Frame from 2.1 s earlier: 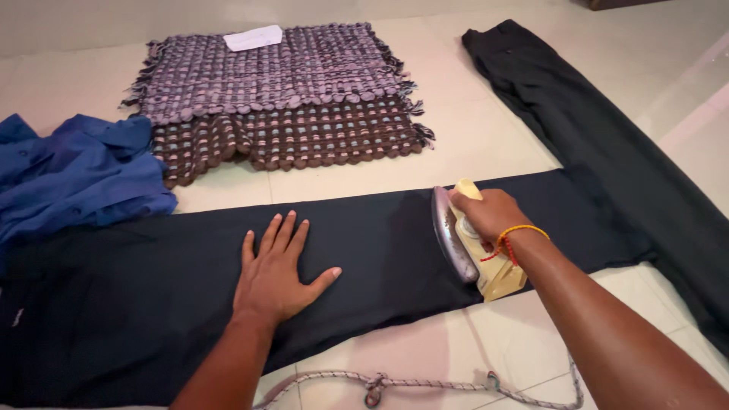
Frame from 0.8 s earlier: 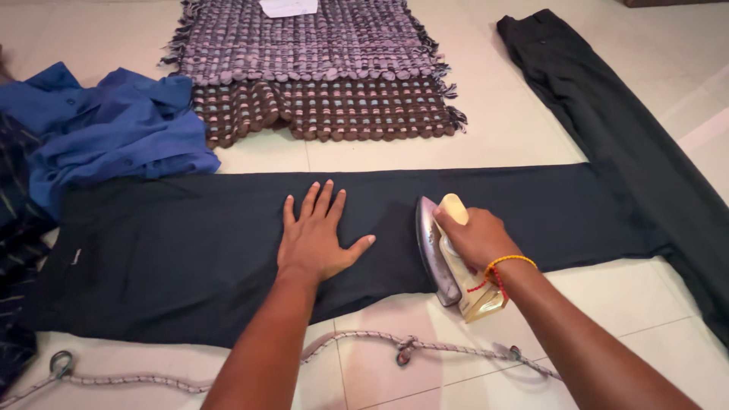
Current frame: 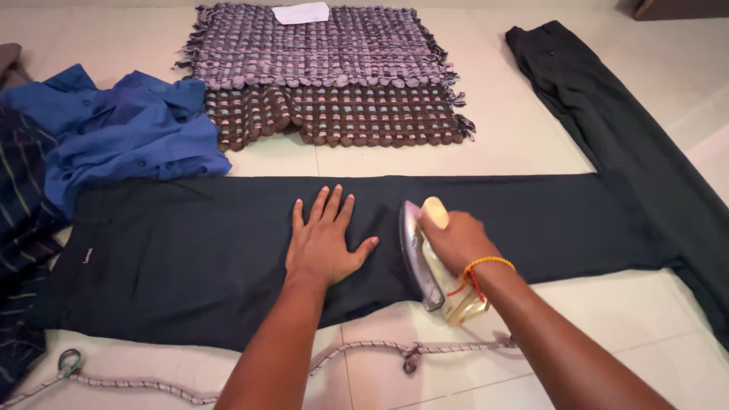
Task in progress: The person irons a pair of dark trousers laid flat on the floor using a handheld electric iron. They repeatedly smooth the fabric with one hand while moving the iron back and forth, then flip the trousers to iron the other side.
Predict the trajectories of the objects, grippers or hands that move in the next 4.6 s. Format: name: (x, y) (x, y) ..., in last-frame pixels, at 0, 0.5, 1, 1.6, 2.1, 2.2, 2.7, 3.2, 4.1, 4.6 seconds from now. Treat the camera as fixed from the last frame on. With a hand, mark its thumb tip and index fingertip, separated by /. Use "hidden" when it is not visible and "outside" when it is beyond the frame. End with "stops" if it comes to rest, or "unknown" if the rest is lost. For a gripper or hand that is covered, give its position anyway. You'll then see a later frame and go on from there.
cream electric iron: (441, 262) (425, 238) (425, 263) (400, 245) (382, 240) (382, 231) (361, 280) (349, 241) (327, 256) (333, 272)
left hand: (375, 241)/(347, 194) (350, 223)/(341, 193) (289, 248)/(250, 194) (270, 249)/(236, 193) (272, 247)/(239, 193) (273, 247)/(241, 193) (272, 247)/(241, 194) (270, 245)/(238, 193) (268, 242)/(236, 191) (218, 262)/(192, 206)
right hand: (419, 215)/(439, 235) (402, 195)/(424, 220) (407, 220)/(426, 239) (378, 204)/(403, 216) (360, 198)/(388, 212) (360, 187)/(389, 201) (338, 237)/(366, 247) (322, 199)/(352, 213) (302, 214)/(334, 224) (308, 232)/(339, 241)

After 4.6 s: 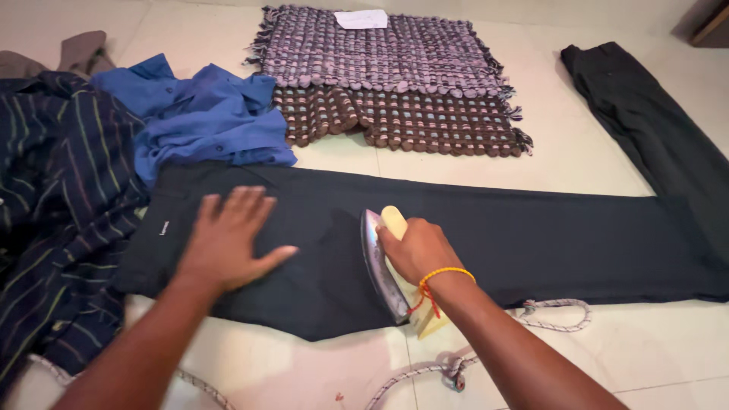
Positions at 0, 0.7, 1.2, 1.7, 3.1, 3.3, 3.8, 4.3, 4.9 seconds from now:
cream electric iron: (401, 271) (371, 279) (340, 246) (322, 272) (356, 268) (373, 248) (398, 258) (427, 248) (472, 242)
left hand: (286, 254)/(264, 198) (248, 247)/(215, 192) (240, 240)/(215, 192) (225, 229)/(217, 195) stops
right hand: (381, 229)/(404, 241) (347, 236)/(376, 247) (313, 200)/(344, 213) (294, 231)/(326, 240) (332, 225)/(364, 234) (349, 200)/(379, 212) (378, 212)/(403, 229) (406, 201)/(428, 229) (454, 195)/(471, 218)

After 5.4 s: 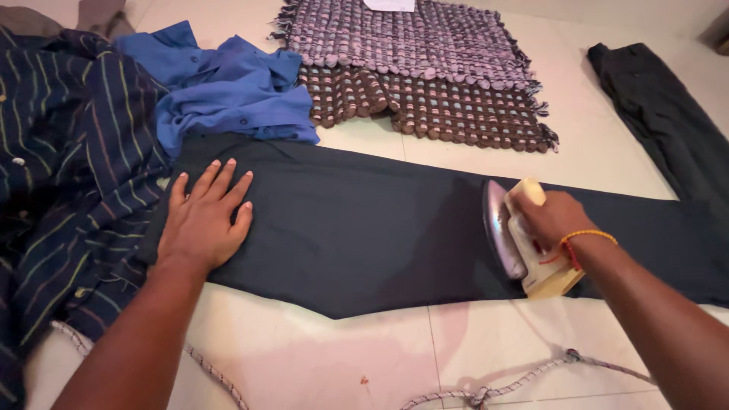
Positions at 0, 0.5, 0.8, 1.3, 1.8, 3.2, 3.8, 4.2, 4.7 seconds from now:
cream electric iron: (527, 239) (543, 248) (562, 237) (594, 252) (596, 248) (652, 248) (688, 265) (703, 260) (712, 292)
left hand: (246, 206)/(246, 173) (251, 204)/(254, 170) (246, 205)/(247, 170) (252, 204)/(251, 169) (448, 239)/(408, 188) (448, 232)/(414, 183) (446, 232)/(414, 183) (444, 233)/(413, 182) (439, 232)/(408, 185)
right hand: (515, 197)/(530, 222) (531, 203)/(542, 229) (551, 193)/(563, 225) (581, 207)/(593, 237) (584, 203)/(596, 227) (645, 205)/(654, 230) (685, 221)/(691, 253) (700, 218)/(715, 246) (714, 247)/(722, 276)

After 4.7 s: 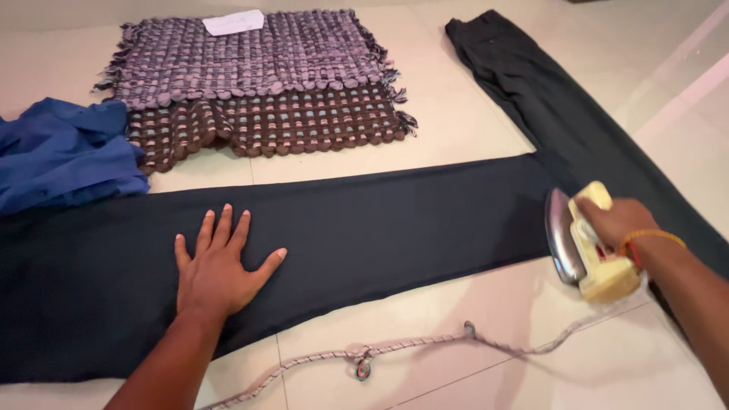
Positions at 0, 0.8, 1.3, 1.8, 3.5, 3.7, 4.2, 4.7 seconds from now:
cream electric iron: (590, 244) (712, 358) (688, 359) (661, 352) outside stops
left hand: (282, 257)/(244, 214) (199, 308)/(158, 264) (197, 299)/(157, 263) (209, 302)/(167, 265) (186, 277)/(151, 242) (168, 268)/(146, 212) (130, 269)/(131, 190) (97, 254)/(97, 204)
right hand: (578, 200)/(597, 226) outside/(716, 322) (724, 322)/(687, 336) (689, 317)/(666, 332) (650, 235)/(653, 217) (511, 213)/(513, 197) (442, 203)/(427, 159) (483, 224)/(477, 189)

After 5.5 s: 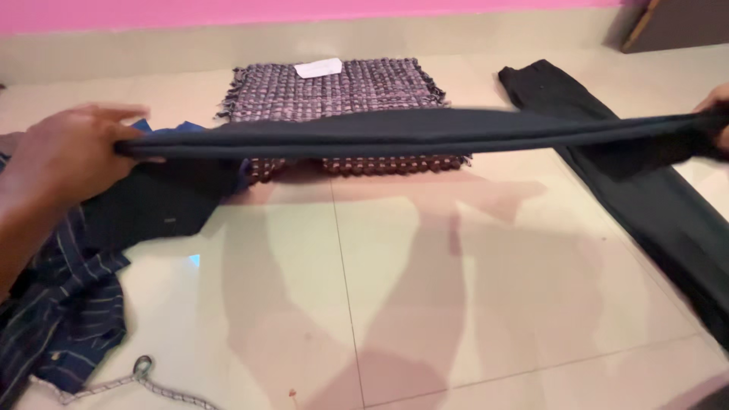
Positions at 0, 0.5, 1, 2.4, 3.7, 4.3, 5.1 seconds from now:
dark navy trousers: (387, 134) (374, 176) (377, 272) stops
left hand: (142, 159)/(150, 138) (121, 159)/(107, 133) (185, 309)/(179, 283) (258, 299)/(223, 248) (232, 264)/(214, 230) (237, 311)/(188, 256) (238, 306)/(194, 253)

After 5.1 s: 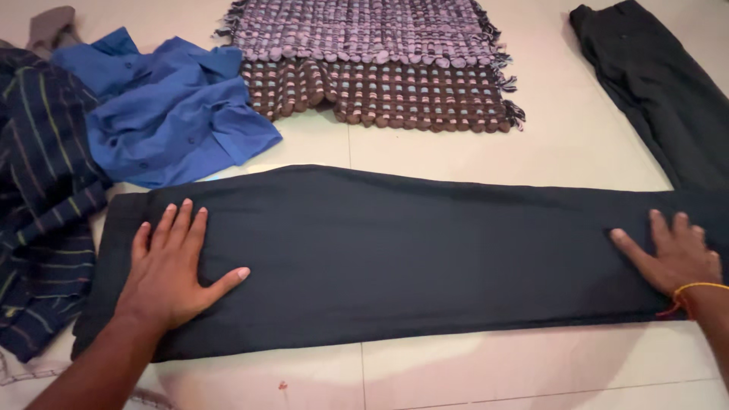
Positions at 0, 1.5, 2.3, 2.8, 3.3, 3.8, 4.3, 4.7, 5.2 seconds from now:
cream electric iron: hidden outside outside (632, 355) (260, 293) (135, 282) (141, 284) (155, 284) (148, 270)
left hand: (245, 274)/(198, 208) (405, 288)/(379, 239) (394, 281)/(364, 231) (280, 264)/(245, 213) (177, 272)/(147, 223) (128, 261)/(124, 224) (122, 257)/(132, 222) (127, 247)/(107, 205) (114, 248)/(90, 210)

